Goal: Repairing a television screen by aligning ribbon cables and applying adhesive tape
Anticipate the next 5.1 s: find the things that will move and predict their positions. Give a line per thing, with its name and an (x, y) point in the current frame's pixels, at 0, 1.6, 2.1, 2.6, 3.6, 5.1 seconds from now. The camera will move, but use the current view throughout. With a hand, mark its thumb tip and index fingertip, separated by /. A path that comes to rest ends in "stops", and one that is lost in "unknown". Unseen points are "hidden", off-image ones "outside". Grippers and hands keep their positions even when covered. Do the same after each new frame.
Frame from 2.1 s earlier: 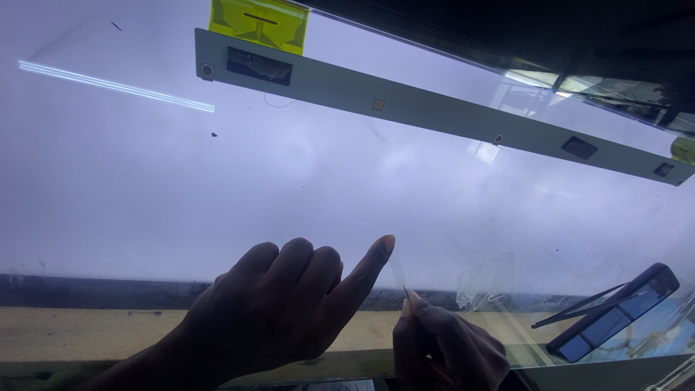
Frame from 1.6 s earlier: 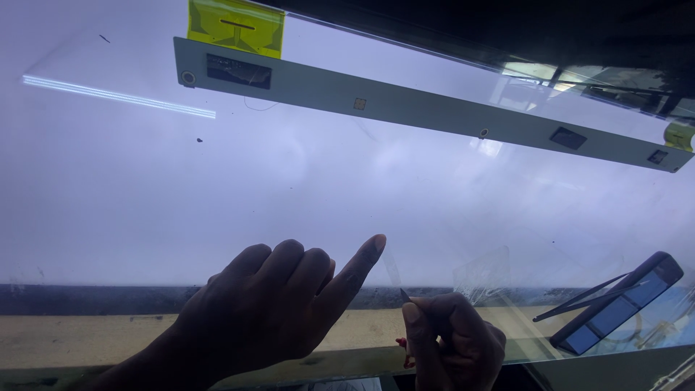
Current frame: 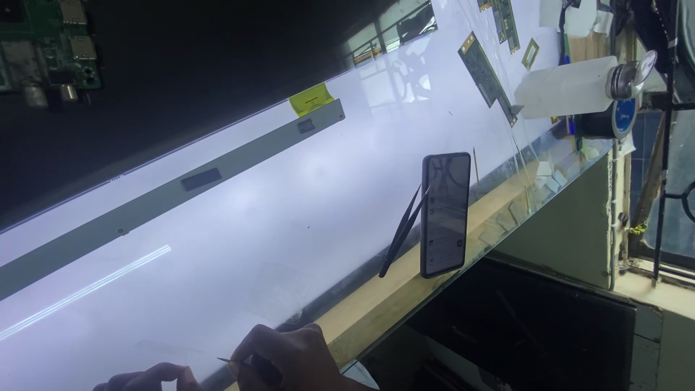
scalpel blade with red cord: (230, 362) (338, 214) stops
right hand: (233, 361)/(243, 364) outside outside outside outside outside

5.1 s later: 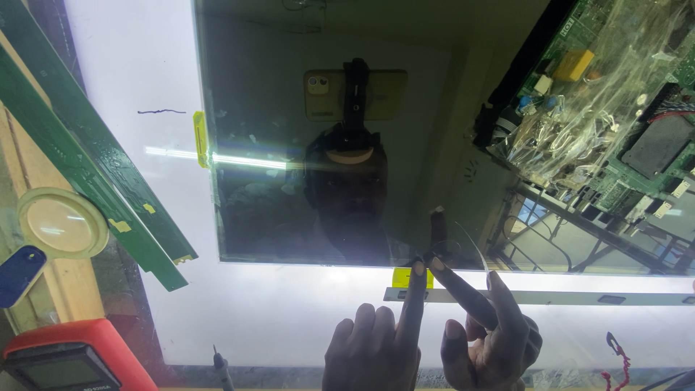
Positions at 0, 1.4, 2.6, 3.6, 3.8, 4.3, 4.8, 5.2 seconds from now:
clear adhesive tape strip: (472, 244) (383, 288) (396, 277) (395, 277) (394, 275) (394, 273) stops
left hand: (415, 325)/(418, 273) (420, 322)/(417, 287) (418, 317)/(411, 287) (430, 314)/(409, 279) (430, 311)/(414, 276) (427, 312)/(417, 271) (422, 317)/(416, 276) (419, 319)/(413, 276)
right hand: (453, 314)/(492, 281) (434, 310)/(431, 303) (446, 307)/(426, 291) (440, 308)/(421, 299) (437, 308)/(419, 298) (438, 307)/(419, 297) (437, 306)/(430, 288) (431, 283)/(439, 275)

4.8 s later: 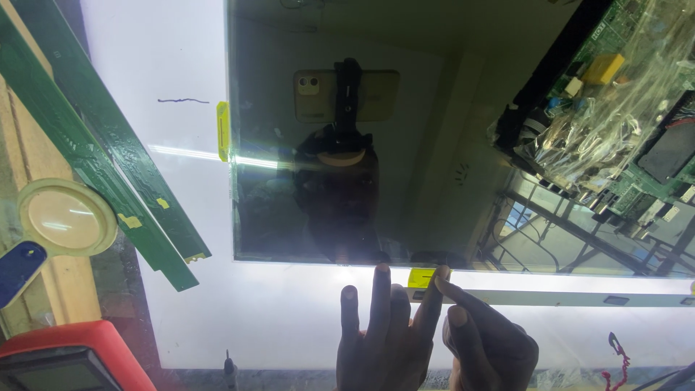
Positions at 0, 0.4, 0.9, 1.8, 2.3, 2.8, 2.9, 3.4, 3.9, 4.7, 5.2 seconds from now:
left hand: (432, 316)/(431, 274) (429, 317)/(429, 273) (425, 321)/(425, 277) (425, 321)/(430, 276) (422, 323)/(431, 275) (423, 323)/(428, 280) (421, 321)/(429, 279) (424, 315)/(433, 277) (426, 323)/(427, 283) (429, 319)/(420, 289) (432, 318)/(430, 275)
right hand: (455, 304)/(445, 286) (449, 280)/(458, 273) (443, 271)/(453, 264) (454, 274)/(457, 279) (447, 277)/(453, 268) (446, 273)/(450, 277) (448, 277)/(450, 282) (450, 292)/(447, 293) (449, 278)/(450, 285) (441, 276)/(444, 279) (446, 276)/(434, 267)

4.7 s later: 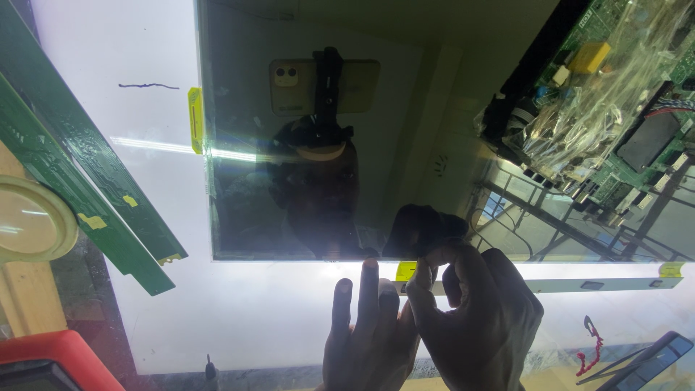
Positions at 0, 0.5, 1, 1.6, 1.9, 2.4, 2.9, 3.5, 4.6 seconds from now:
left hand: (417, 311)/(408, 283) (420, 310)/(418, 269) (429, 308)/(412, 280) (415, 304)/(422, 264) (414, 315)/(434, 267) (400, 319)/(423, 278) (399, 303)/(412, 265) (400, 305)/(420, 264) (389, 304)/(429, 271)
right hand: (430, 269)/(433, 272) (437, 270)/(425, 261) (409, 297)/(401, 262) (469, 295)/(443, 265) (500, 275)/(486, 257) (464, 246)/(465, 247) (463, 272)/(466, 279) (439, 302)/(449, 304) (436, 310)/(449, 314)

